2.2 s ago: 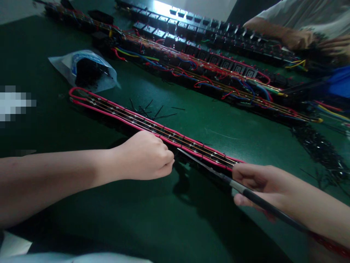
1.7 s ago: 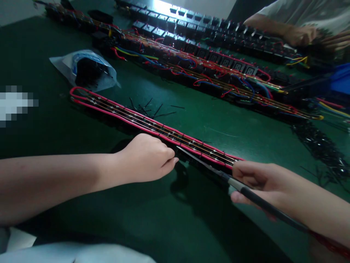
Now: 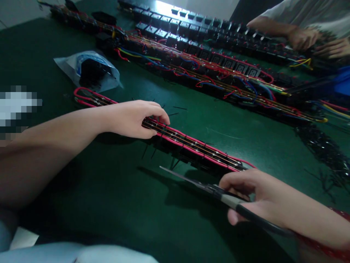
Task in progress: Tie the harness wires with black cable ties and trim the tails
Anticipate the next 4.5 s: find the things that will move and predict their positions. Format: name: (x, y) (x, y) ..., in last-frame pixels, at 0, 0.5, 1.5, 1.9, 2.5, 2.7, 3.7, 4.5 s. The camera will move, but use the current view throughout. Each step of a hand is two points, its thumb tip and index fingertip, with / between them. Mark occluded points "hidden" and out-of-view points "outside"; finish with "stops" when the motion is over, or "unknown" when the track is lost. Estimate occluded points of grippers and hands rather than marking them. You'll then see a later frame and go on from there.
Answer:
long black socket strip with red wire harness: (167, 136) (170, 136) (173, 138) stops
grey-handled scissors: (221, 195) (212, 177) (210, 177) (208, 180) (209, 180) (208, 180) (208, 178) (265, 131)
left hand: (154, 129)/(167, 125) (161, 132)/(173, 127) (165, 152)/(176, 128) (167, 156)/(166, 132) (168, 153)/(158, 138) (166, 151)/(145, 153) (158, 152)/(149, 159) (169, 163)/(172, 164)
right hand: (219, 219)/(221, 205) (202, 195)/(212, 190) (197, 193)/(209, 189) (196, 189)/(211, 193) (197, 193)/(211, 195) (197, 195)/(212, 195) (196, 192)/(212, 192) (249, 140)/(250, 139)

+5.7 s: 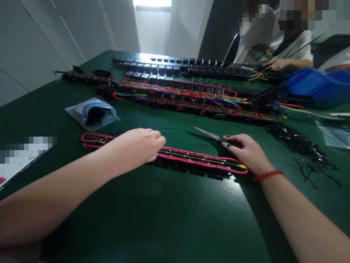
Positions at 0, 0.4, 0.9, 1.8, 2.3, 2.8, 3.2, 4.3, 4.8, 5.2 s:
long black socket strip with red wire harness: (166, 156) (166, 156) (166, 156) (163, 161) (164, 170) (169, 169) (193, 169) (194, 168) stops
cut black cable tie tail: (157, 180) (165, 180) (173, 180) (188, 152) stops
left hand: (155, 148)/(155, 148) (153, 159)/(152, 160) (154, 180)/(159, 178) (156, 164)/(158, 156) (141, 168)/(151, 154) (140, 158)/(145, 157) (176, 170)/(178, 161) (161, 157)/(164, 158) (133, 136)/(140, 131) (137, 137)/(141, 134)
right hand: (227, 146)/(224, 142) (227, 146)/(224, 142) (228, 146)/(225, 142) (226, 145)/(224, 142) (227, 146)/(224, 140) (228, 142)/(225, 139) (198, 165)/(195, 157) (189, 173)/(182, 160) stops

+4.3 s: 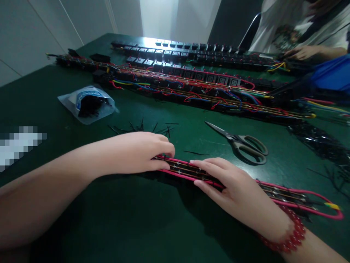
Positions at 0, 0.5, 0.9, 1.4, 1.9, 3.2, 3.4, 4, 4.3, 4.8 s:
black cable tie: hidden hidden hidden hidden (158, 133) (164, 130) (182, 143) (189, 157) (188, 158) (193, 160)
left hand: (166, 159)/(168, 159) (133, 131)/(142, 126) (138, 133)/(143, 130) (153, 139)/(155, 137) (152, 136)/(153, 140) (167, 141)/(166, 142) (185, 154)/(183, 160) (186, 162)/(182, 162) (186, 160)/(183, 160) (185, 166)/(185, 164)
right hand: (198, 179)/(190, 163) (198, 179)/(189, 163) (197, 178)/(189, 163) (197, 179)/(188, 163) (197, 180)/(189, 164) (197, 180)/(189, 163) (197, 179)/(189, 163) (195, 170)/(190, 162) (192, 164)/(189, 163) (196, 156)/(194, 158)

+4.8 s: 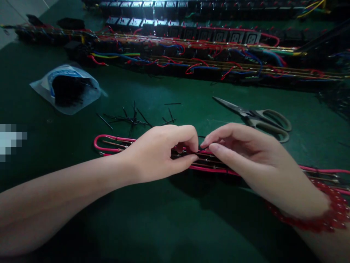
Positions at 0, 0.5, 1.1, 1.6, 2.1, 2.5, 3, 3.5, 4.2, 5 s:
black cable tie: (203, 148) (204, 144) (208, 141) (205, 142) (199, 145) (197, 147) (197, 147) (196, 148) (195, 150) (196, 154)
left hand: (193, 155)/(192, 154) (193, 160)/(196, 152) (185, 165)/(196, 156) (187, 163)/(195, 156) (189, 163)/(191, 153) (190, 163)/(185, 153) (190, 164)/(185, 156) (187, 162)/(185, 155) (198, 168)/(184, 152) (196, 165)/(184, 154)
right hand: (207, 144)/(204, 146) (207, 136)/(204, 137) (211, 129)/(209, 130) (206, 136)/(203, 138) (200, 147)/(195, 148) (199, 147)/(194, 147) (198, 148)/(197, 148) (197, 149)/(195, 149) (195, 153)/(195, 152) (196, 155)/(199, 155)

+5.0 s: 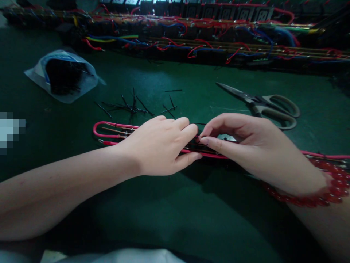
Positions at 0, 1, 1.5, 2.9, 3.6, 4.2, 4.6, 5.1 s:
black cable tie: (199, 140) (201, 143) (201, 142) (200, 145) (198, 147) (197, 146) (197, 145) (195, 148)
right hand: (199, 139)/(202, 140) (201, 143)/(200, 142) (201, 142)/(199, 142) (204, 143)/(202, 146) (200, 147)/(200, 149) (199, 149)/(200, 149) (199, 143)/(200, 145) (198, 151)/(196, 151)

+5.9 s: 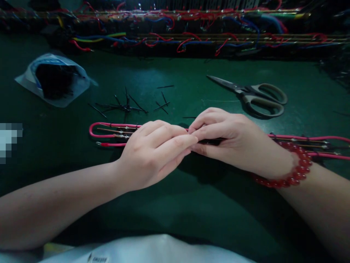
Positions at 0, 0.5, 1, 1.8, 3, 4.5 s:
black cable tie: (189, 141) (188, 143) (188, 144) (186, 146) (189, 147) (190, 150)
left hand: (184, 147)/(197, 140) (184, 145)/(192, 139) (185, 144)/(187, 143) (185, 152)/(186, 154) (188, 158)/(191, 162) (190, 169)/(192, 172)
right hand: (190, 144)/(185, 147) (188, 146)/(185, 143) (188, 146)/(186, 144) (189, 147)/(187, 146) (194, 149)/(191, 140) (194, 145)/(190, 143)

